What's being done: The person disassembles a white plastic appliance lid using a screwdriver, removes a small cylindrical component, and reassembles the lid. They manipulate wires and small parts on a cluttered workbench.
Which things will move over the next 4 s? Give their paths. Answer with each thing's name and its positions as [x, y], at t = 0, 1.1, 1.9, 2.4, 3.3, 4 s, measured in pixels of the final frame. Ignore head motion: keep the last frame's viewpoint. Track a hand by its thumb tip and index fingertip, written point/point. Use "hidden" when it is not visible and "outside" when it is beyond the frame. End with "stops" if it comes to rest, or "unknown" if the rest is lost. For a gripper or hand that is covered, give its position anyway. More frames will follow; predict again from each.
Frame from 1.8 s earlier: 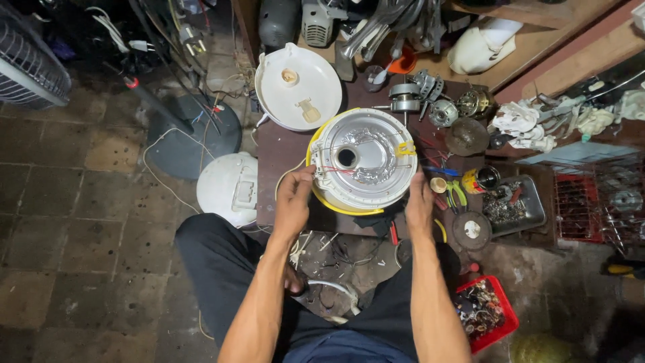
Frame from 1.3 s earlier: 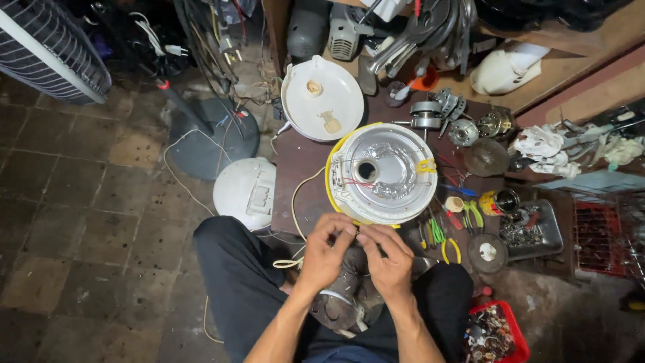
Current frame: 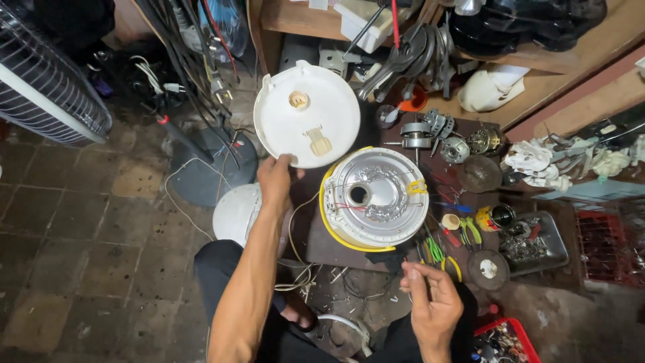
round white plastic lid: [306, 116] [359, 268] [381, 272] [391, 274] stops
small beige plastic latch button: [319, 142] [399, 297] [421, 362] outside [422, 359] [405, 303]
left hand: [291, 159]/[293, 157] [380, 347]/[360, 305] [383, 353]/[369, 308] outside/[371, 314] outside/[368, 312] outside/[364, 308]
right hand: [413, 272]/[412, 267] [404, 308]/[402, 311] outside outside outside [415, 318]/[411, 308]

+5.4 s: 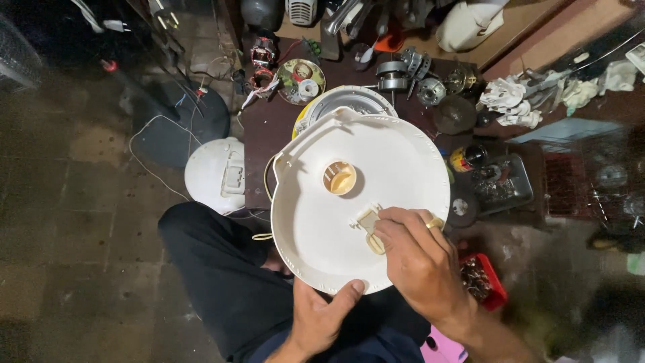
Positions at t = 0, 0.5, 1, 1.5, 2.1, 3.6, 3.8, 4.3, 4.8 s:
round white plastic lid: [360, 204] [357, 205] [361, 207] [367, 212] [359, 208] [206, 210] [268, 208] [305, 215] [314, 213]
small beige plastic latch button: [372, 230] [370, 230] [378, 234] [384, 240] [375, 235] [241, 222] [293, 225] [332, 236] [356, 241]
left hand: [360, 280]/[339, 238] [361, 280]/[342, 238] [363, 283]/[341, 238] [371, 292]/[340, 247] [368, 283]/[335, 243] [233, 262]/[214, 237] [282, 269]/[265, 240] [320, 282]/[286, 246] [326, 282]/[292, 244]
right hand: [385, 225]/[378, 222] [380, 230]/[375, 226] [397, 236]/[400, 240] [417, 231]/[412, 230] [391, 232]/[387, 229] [311, 203]/[314, 195] [291, 241]/[304, 217] [331, 249]/[335, 225] [357, 251]/[354, 223]

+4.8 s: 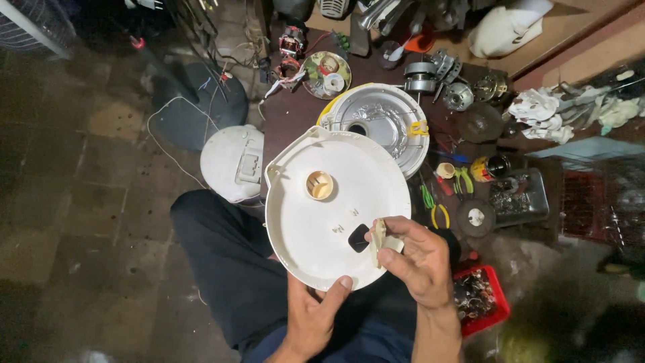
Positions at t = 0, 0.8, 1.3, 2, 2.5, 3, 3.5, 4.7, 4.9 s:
round white plastic lid: [338, 210] [338, 211] [345, 213] [345, 215] [346, 215] [349, 223] [345, 228] [350, 220] [352, 220]
small beige plastic latch button: [379, 242] [384, 240] [371, 233] [361, 233] [362, 235] [363, 237] [362, 238] [373, 239] [374, 240]
left hand: [346, 280]/[312, 238] [349, 283]/[310, 242] [354, 284]/[318, 241] [360, 292]/[315, 243] [361, 293]/[317, 243] [366, 302]/[334, 249] [373, 302]/[330, 247] [370, 291]/[325, 237] [373, 293]/[333, 241]
right hand: [380, 252]/[379, 224] [396, 244]/[383, 222] [375, 248]/[377, 225] [356, 250]/[359, 235] [355, 252]/[359, 237] [359, 253]/[360, 243] [363, 250]/[360, 243] [381, 245]/[415, 222] [384, 241]/[426, 210]

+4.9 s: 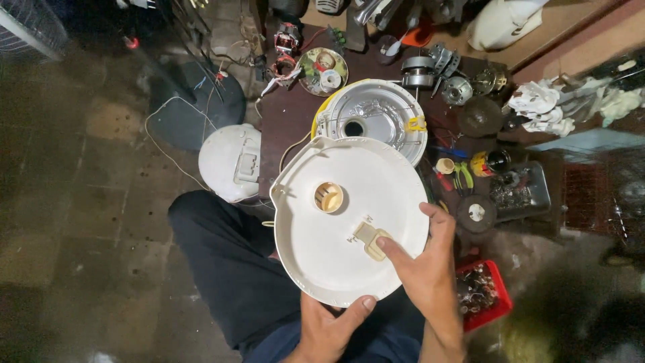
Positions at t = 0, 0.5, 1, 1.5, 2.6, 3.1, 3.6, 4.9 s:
round white plastic lid: [351, 221] [352, 236] [363, 276] [359, 258] [362, 257] stops
small beige plastic latch button: [373, 240] [383, 243] [389, 250] [378, 223] [378, 218] [378, 219] [381, 220] [384, 219]
left hand: [372, 295]/[331, 242] [293, 292]/[299, 246] [285, 272]/[312, 243] [293, 279]/[311, 226] [304, 284]/[317, 235] [308, 284]/[319, 235] [310, 292]/[319, 236] [310, 286]/[323, 232]
right hand: [383, 241]/[425, 209] [391, 239]/[413, 197] [390, 242]/[373, 198] [385, 248]/[375, 229] [379, 248]/[372, 241] [379, 251]/[374, 246] stops

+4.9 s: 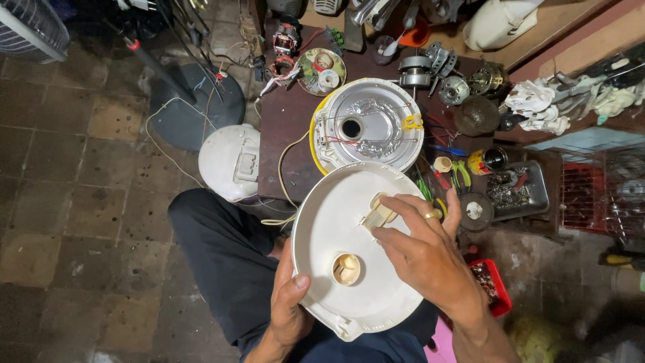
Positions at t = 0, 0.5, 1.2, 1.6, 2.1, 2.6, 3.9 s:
round white plastic lid: [361, 250] [361, 249] [359, 248] [362, 248] [354, 248] [350, 246] [215, 225]
small beige plastic latch button: [379, 213] [381, 212] [382, 211] [385, 212] [375, 209] [365, 205] [308, 179]
left hand: [305, 276]/[318, 226] [305, 274]/[318, 227] [299, 268]/[314, 218] [299, 266]/[316, 215] [282, 252]/[318, 230] [273, 240]/[312, 221] [150, 257]/[175, 220]
right hand: [381, 240]/[374, 238] [385, 239]/[371, 234] [381, 240]/[375, 229] [397, 227]/[386, 222] [398, 212]/[383, 212] [382, 212]/[375, 206] [314, 193]/[313, 183]

